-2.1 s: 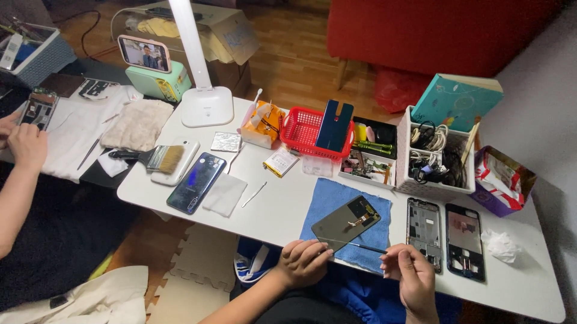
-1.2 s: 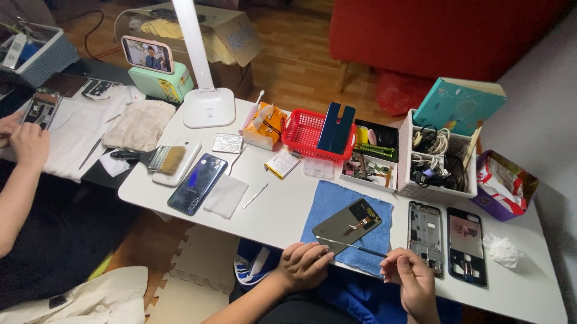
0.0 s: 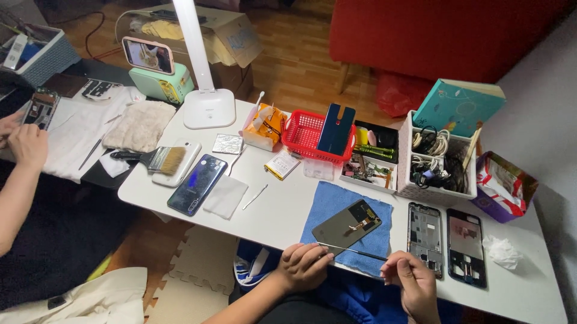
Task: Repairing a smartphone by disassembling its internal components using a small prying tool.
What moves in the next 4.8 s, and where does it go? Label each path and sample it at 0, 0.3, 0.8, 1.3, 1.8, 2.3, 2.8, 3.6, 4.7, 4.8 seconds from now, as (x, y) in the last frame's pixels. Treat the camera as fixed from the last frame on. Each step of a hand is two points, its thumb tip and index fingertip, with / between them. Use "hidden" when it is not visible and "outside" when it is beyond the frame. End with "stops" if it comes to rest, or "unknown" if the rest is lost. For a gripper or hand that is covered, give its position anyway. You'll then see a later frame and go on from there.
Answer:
right hand: (401, 259)/(386, 267) (403, 258)/(389, 262) (403, 256)/(389, 261) (405, 256)/(390, 261) (403, 256)/(389, 263) (403, 256)/(389, 264) (402, 257)/(388, 270) (405, 262)/(390, 257) stops

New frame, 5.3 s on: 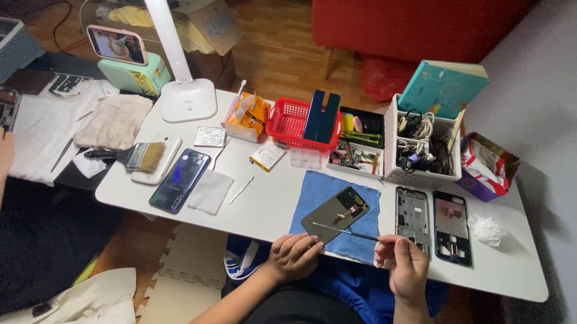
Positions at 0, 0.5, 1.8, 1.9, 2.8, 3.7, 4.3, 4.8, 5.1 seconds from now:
thin black-handled prying tool: (354, 234) (352, 240) (357, 235) (358, 239) (384, 238) (383, 228) (339, 222) stops
phone display panel with flex cable: (334, 215) (334, 215) (334, 215) (334, 215) (334, 215) (335, 215) (276, 190) (298, 96) (295, 114)
left hand: (318, 250)/(321, 245) (315, 249)/(321, 245) (315, 250)/(321, 245) (316, 249)/(321, 244) (325, 257)/(323, 245) (333, 241)/(311, 212) (264, 182)/(263, 176) (329, 64)/(298, 77) (329, 86)/(301, 91)
right hand: (400, 241)/(380, 241) (399, 241)/(380, 244) (404, 240)/(385, 244) (404, 241)/(385, 246) (423, 254)/(402, 251) (424, 251)/(402, 240) (383, 225)/(363, 227) stops

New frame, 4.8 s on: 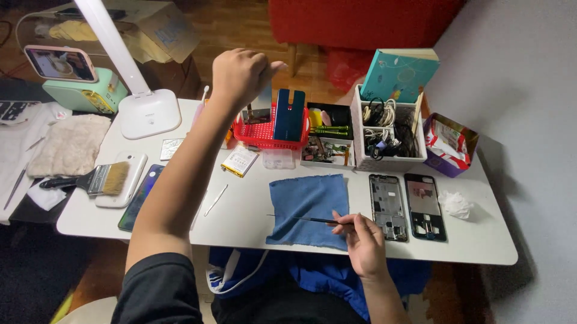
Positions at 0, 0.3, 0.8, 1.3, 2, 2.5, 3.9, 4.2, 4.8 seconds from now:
thin black-handled prying tool: (313, 219) (311, 220) (312, 218) (371, 241) (348, 228) (343, 227) (341, 224) stops
phone display panel with flex cable: (258, 97) (261, 115) (263, 121) (262, 112) stops
dark blue phone back cover: (289, 115) (289, 115) (289, 117) (305, 165) (329, 218) (324, 217) stops
left hand: (284, 62)/(255, 78) (291, 83)/(264, 91) (298, 112)/(287, 91) (300, 181)/(291, 187) (327, 245)/(333, 244) stops
right hand: (357, 216)/(340, 221) (355, 217)/(338, 222) (354, 218)/(337, 222) (405, 232)/(391, 235) (361, 231)/(350, 231) (351, 229)/(342, 230) (349, 219)/(339, 229) (349, 220)/(338, 230) (350, 214)/(337, 224)

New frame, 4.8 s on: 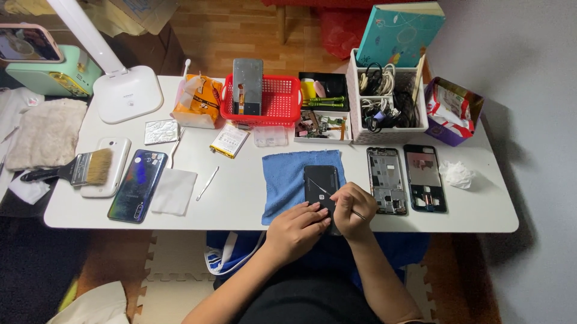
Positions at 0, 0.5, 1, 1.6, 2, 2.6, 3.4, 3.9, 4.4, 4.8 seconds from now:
right hand: (347, 194)/(334, 203) (347, 195)/(334, 205) (359, 195)/(341, 208) (343, 201)/(333, 207) (342, 201)/(332, 207) (348, 205)/(334, 210) (351, 205)/(337, 213) (352, 207)/(337, 213) (347, 206)/(336, 212) (346, 206)/(334, 210)

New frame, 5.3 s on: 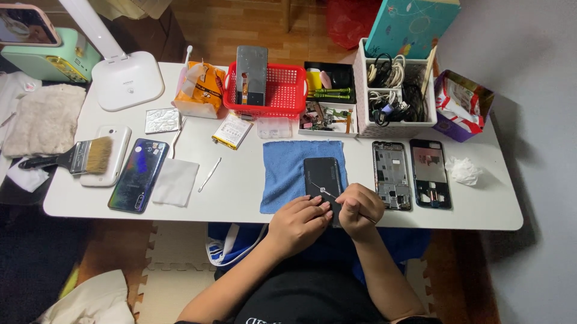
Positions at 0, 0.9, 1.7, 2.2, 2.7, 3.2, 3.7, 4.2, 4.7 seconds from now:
thin black-handled prying tool: (341, 201) (340, 197) (340, 199) (340, 198) (340, 198) (340, 197) (338, 193) (338, 192) (361, 225)
right hand: (351, 201)/(337, 204) (349, 198)/(337, 201) (348, 199)/(336, 203) (347, 197)/(336, 201) (349, 195)/(336, 199) (349, 195)/(337, 199) (350, 194)/(336, 196) (359, 196)/(340, 199) (365, 230)/(358, 231)

